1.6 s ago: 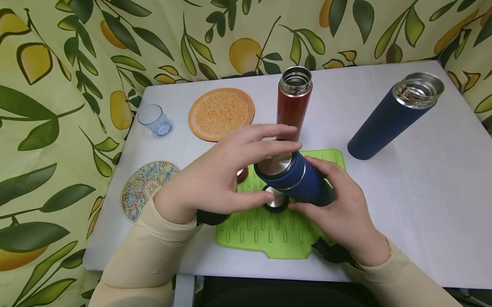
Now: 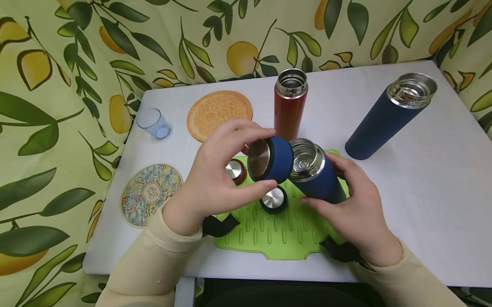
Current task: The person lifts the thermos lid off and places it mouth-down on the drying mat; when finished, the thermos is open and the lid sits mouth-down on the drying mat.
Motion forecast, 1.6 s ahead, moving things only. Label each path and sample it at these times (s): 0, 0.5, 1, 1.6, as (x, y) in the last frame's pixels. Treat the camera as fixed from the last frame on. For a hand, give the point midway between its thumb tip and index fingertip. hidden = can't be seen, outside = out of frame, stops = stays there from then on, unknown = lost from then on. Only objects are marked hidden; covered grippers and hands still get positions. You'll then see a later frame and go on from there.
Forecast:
blue thermos lid with steel top: (271, 159) (292, 179) (322, 219) hidden
dark blue thermos body: (318, 175) (376, 163) (437, 173) hidden
left hand: (277, 160) (298, 183) (327, 222) unknown
right hand: (317, 180) (378, 165) (451, 171) unknown

